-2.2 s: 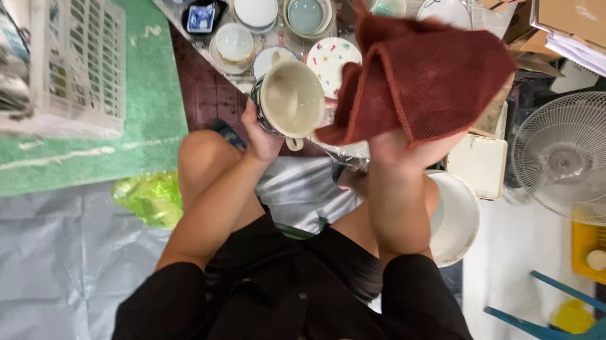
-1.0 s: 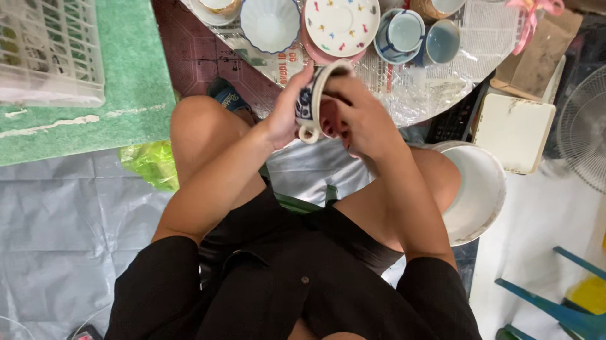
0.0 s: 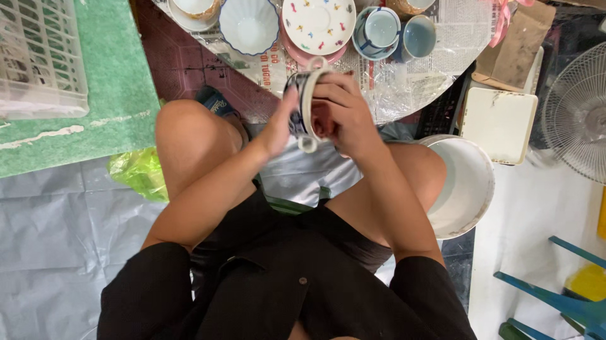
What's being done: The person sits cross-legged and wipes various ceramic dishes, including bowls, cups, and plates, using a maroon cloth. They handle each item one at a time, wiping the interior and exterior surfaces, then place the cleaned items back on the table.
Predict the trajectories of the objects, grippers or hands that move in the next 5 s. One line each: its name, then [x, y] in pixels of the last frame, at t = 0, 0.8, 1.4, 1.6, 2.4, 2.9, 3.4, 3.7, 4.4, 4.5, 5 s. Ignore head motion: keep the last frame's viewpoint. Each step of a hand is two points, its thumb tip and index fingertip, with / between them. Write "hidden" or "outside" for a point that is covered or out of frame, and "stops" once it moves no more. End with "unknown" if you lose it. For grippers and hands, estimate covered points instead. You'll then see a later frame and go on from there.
maroon cloth: [322, 120] [346, 101] [375, 84] [434, 77] [323, 167] [319, 176] [319, 144] [322, 128] [351, 112] [348, 120] [331, 122]
cream two-handled cup with blue pattern: [306, 106] [320, 115] [268, 82] [279, 81] [310, 132] [311, 127] [304, 106] [305, 107] [320, 124] [323, 127] [308, 133]
left hand: [293, 90]/[319, 79] [326, 148]/[310, 76] [218, 82]/[257, 61] [229, 85]/[262, 64] [310, 171]/[303, 89] [312, 164]/[306, 86] [292, 114]/[302, 68] [291, 104]/[310, 75] [314, 161]/[316, 94] [306, 161]/[311, 102] [300, 176]/[282, 139]
right hand: [322, 118]/[318, 98] [318, 113]/[318, 92] [444, 67]/[418, 43] [466, 85]/[456, 46] [317, 119]/[310, 107] [310, 131]/[307, 110] [311, 113]/[307, 104] [319, 106]/[319, 95] [329, 112]/[331, 106] [337, 110]/[339, 104] [332, 118]/[330, 105]

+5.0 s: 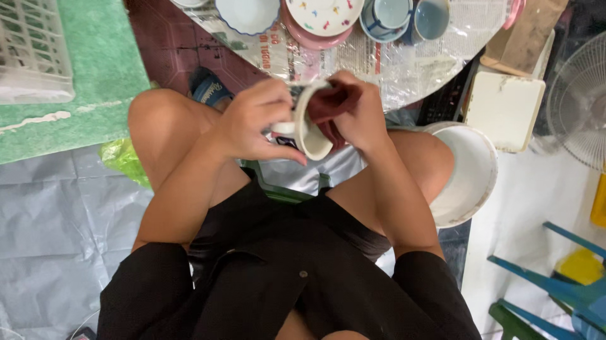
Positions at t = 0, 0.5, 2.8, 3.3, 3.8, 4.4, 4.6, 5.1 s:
maroon cloth: [331, 109] [337, 128] [344, 126] [341, 100] [353, 87] [375, 51] [381, 57] [334, 69]
cream two-handled cup with blue pattern: [308, 120] [328, 68] hidden hidden hidden hidden hidden hidden
fluted cream bowl with blue scalloped rim: [248, 11] [248, 11] [248, 11] [248, 11] [248, 11] [248, 11] outside [323, 45]
left hand: [300, 166]/[281, 127] [313, 127]/[296, 86] unknown
right hand: [333, 104]/[331, 90] [367, 92]/[339, 73] [345, 109]/[329, 102] [343, 90]/[329, 74] [345, 67]/[332, 54] [364, 37]/[351, 14] [365, 33]/[351, 7] [333, 48]/[332, 27]

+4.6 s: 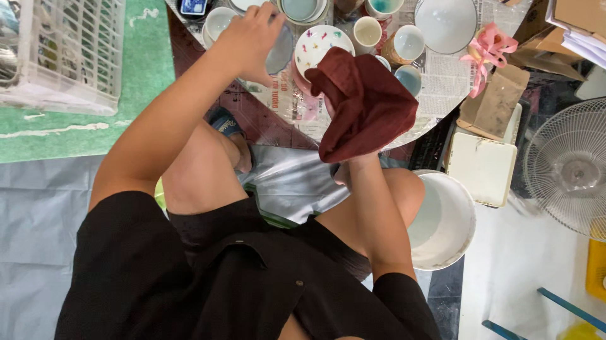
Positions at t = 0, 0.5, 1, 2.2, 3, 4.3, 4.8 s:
maroon cloth: [363, 104] [327, 114] [328, 105] [454, 267] [322, 132] [329, 145] [325, 140]
fluted cream bowl with blue scalloped rim: [273, 49] [316, 93] [313, 103] [463, 179] [300, 114] [312, 126] [305, 132]
left hand: [269, 85]/[283, 16] [316, 123]/[351, 75] [316, 144]/[310, 70] [441, 188]/[456, 163] [299, 132]/[312, 97] [313, 120]/[331, 105] [307, 109]/[329, 113]
right hand: [349, 87]/[339, 68] [326, 98]/[326, 82] [319, 103]/[313, 99] [440, 258]/[438, 249] [304, 142]/[302, 108] [318, 163]/[319, 142] [311, 160]/[312, 133]

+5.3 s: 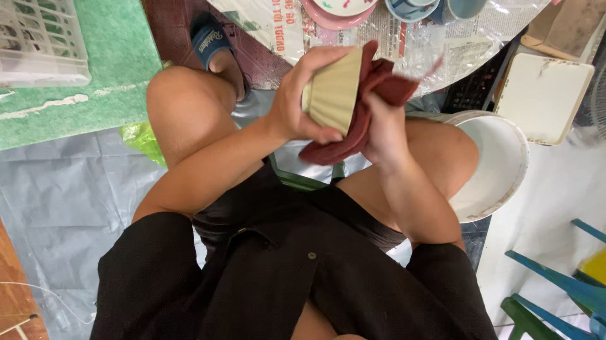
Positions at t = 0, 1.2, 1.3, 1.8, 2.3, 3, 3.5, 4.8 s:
maroon cloth: [367, 106] [342, 129] [347, 126] [372, 127] [322, 140] [312, 147] [445, 70] [376, 68]
fluted cream bowl with blue scalloped rim: [333, 93] [332, 98] [333, 98] [346, 106] [321, 106] [332, 89] [313, 51] [329, 58]
left hand: [343, 138]/[341, 49] [333, 104]/[342, 74] [337, 113]/[344, 69] [345, 141]/[354, 66] [337, 77]/[335, 95] [339, 112]/[342, 54] [267, 48]/[300, 9] [332, 84]/[327, 30]
right hand: [360, 93]/[362, 72] [323, 121]/[330, 87] [336, 113]/[333, 84] [380, 91]/[339, 78] [318, 133]/[313, 105] [345, 80]/[328, 67] [479, 70]/[452, 47] [365, 71]/[392, 53]

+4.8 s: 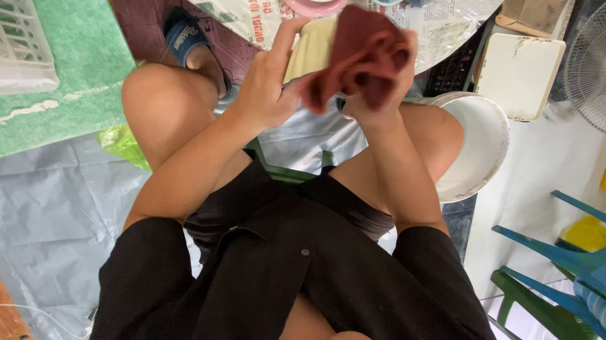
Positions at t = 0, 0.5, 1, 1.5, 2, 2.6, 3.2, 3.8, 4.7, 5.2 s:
maroon cloth: [360, 57] [385, 25] [370, 34] [342, 49] [370, 51] [341, 65] [377, 53] [350, 64] [304, 92] [331, 109]
fluted cream bowl with blue scalloped rim: [311, 49] [325, 54] [318, 32] [305, 59] [309, 53] [316, 41] [314, 50] [329, 38] [289, 62] [308, 96]
left hand: [315, 75]/[306, 20] [317, 66]/[290, 7] [294, 46]/[298, 34] [294, 60]/[295, 58] [285, 56]/[287, 51] [302, 51]/[304, 54] [290, 59]/[289, 66] [311, 100]/[293, 29] [263, 58]/[304, 50] [298, 135]/[315, 65]
right hand: [349, 61]/[375, 41] [329, 59]/[339, 38] [333, 42]/[355, 16] [313, 68]/[321, 47] [338, 56]/[354, 38] [320, 55]/[337, 33] [332, 58]/[369, 33] [340, 47]/[335, 29] [307, 103]/[304, 80] [312, 101]/[296, 86]

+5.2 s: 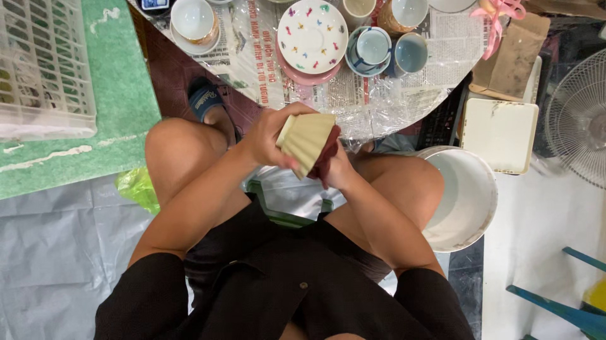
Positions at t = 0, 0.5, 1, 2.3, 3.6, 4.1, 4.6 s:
maroon cloth: [328, 153] [332, 143] [317, 135] [354, 87] [303, 126] [299, 132] [305, 123]
fluted cream bowl with blue scalloped rim: [307, 142] [307, 144] [299, 127] [312, 114] outside hidden hidden
left hand: [298, 175]/[313, 117] [303, 173]/[311, 114] [294, 125]/[311, 115] [315, 129]/[300, 78] outside unknown
right hand: [311, 146]/[297, 134] [304, 159]/[297, 137] [299, 147]/[297, 136] [341, 104]/[341, 98] [281, 133]/[283, 103] [273, 135]/[279, 99] [287, 117]/[292, 83]

